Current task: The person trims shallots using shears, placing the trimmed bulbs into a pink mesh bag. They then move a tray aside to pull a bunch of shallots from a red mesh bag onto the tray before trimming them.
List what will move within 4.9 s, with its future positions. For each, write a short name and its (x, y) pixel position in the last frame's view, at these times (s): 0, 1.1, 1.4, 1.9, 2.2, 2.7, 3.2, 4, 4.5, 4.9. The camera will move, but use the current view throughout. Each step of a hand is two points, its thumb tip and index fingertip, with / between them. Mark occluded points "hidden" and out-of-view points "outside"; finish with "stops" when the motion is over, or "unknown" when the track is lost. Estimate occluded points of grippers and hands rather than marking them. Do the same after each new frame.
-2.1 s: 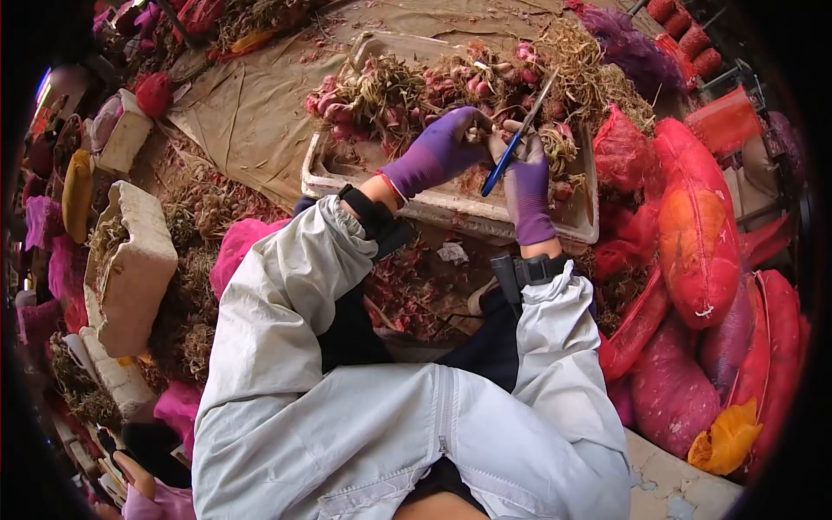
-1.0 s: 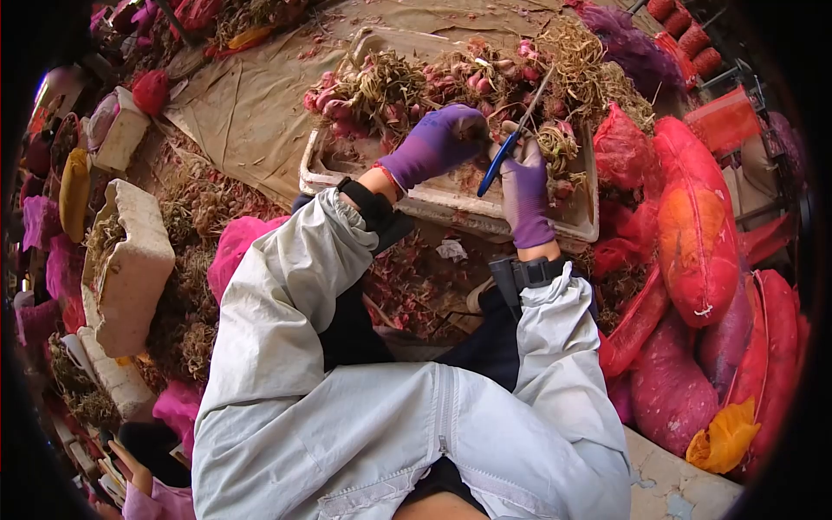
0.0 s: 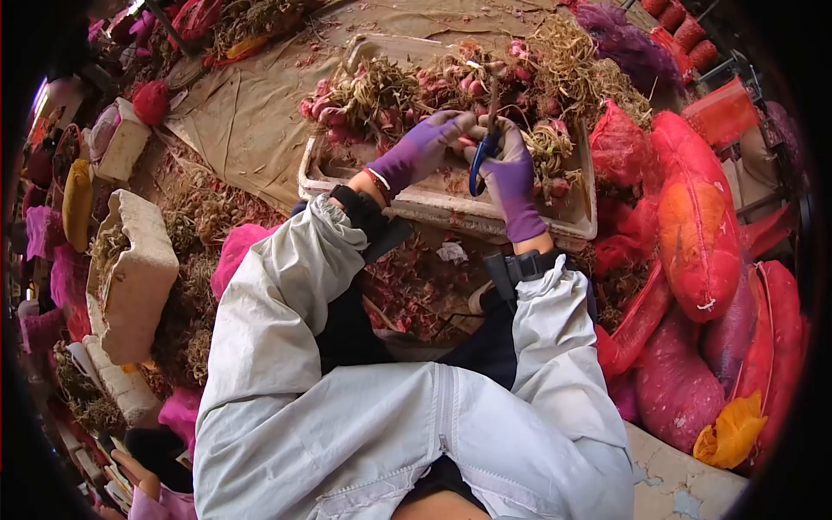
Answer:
blue-handled shears: (490, 134) (527, 137) (499, 136) (537, 133) (457, 161) (514, 133) (519, 131) (511, 136) stops
pink shallot with dry stem: (471, 133) (478, 135) (472, 130) (453, 112) (436, 100) (482, 125) (483, 129) (483, 133) (484, 127) (474, 126)
left hand: (467, 117)/(480, 126) (483, 146)/(487, 135) (474, 129)/(484, 139) (439, 87)/(468, 95) (418, 82)/(451, 80) (473, 118)/(493, 108) (478, 139)/(489, 122) (483, 159)/(473, 142) (484, 130)/(493, 130) (465, 128)/(477, 117)
right hand: (466, 149)/(481, 123) (501, 141)/(512, 125) (482, 147)/(498, 123) (509, 131)/(525, 124) (451, 160)/(474, 132) (487, 139)/(499, 119) (497, 143)/(513, 113) (488, 148)/(500, 129) (496, 138)/(509, 125) (484, 147)/(499, 131)

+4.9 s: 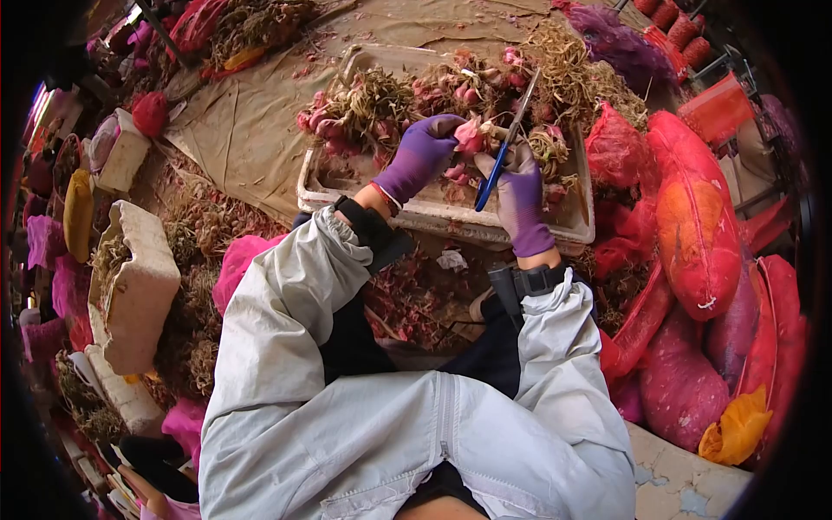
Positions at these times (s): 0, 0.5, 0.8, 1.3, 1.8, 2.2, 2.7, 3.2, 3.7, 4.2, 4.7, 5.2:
blue-handled shears: (504, 146) (526, 144) (513, 147) (546, 147) (514, 149) (522, 148) (531, 147) (527, 144) (526, 143) (526, 146) (519, 144) (563, 139)
pink shallot with dry stem: (469, 135) (487, 140) (479, 144) (482, 148) (479, 144) (486, 142) (491, 141) (487, 143) (490, 142) (486, 144) (482, 144) (463, 136)
left hand: (460, 138)/(472, 126) (474, 159)/(474, 121) (474, 156)/(478, 140) (484, 148)/(489, 139) (473, 155)/(480, 132) (473, 138)/(481, 140) (480, 141)/(483, 142) (474, 154)/(474, 158) (483, 158)/(476, 161) (463, 147)/(469, 146) stops
right hand: (479, 156)/(493, 140) (495, 148)/(511, 131) (488, 153)/(501, 138) (519, 147)/(532, 131) (491, 152)/(500, 142) (496, 148)/(503, 140) (503, 146)/(509, 139) (504, 146)/(510, 137) (507, 146)/(510, 136) (501, 149)/(503, 138) (492, 152)/(506, 136) (536, 136)/(549, 125)

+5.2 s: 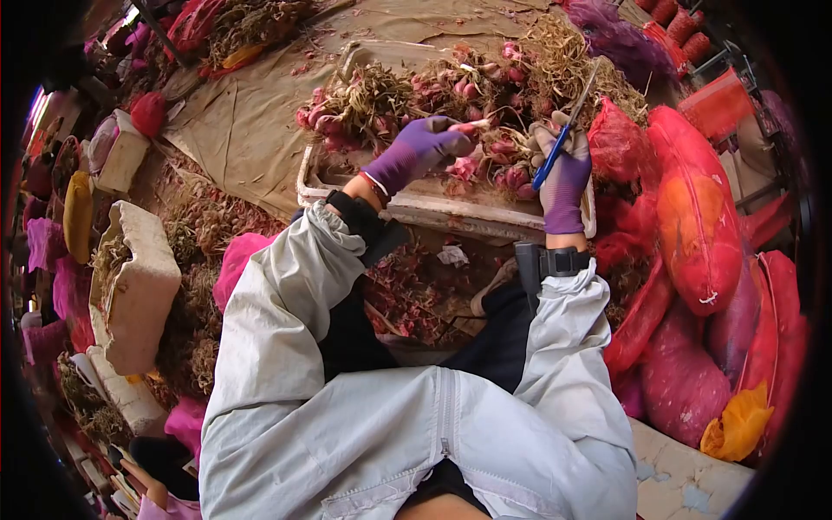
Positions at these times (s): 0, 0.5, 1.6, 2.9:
blue-handled shears: (563, 133) (479, 157) (534, 144) (514, 137)
pink shallot with dry stem: (463, 130) (436, 108) (479, 149) (468, 131)
left hand: (467, 138)/(470, 136) (441, 108)/(445, 113) (486, 163)/(489, 150) (473, 149)/(469, 128)
right hand: (537, 129)/(549, 119) (468, 155)/(480, 156) (509, 147)/(517, 134) (492, 137)/(504, 125)

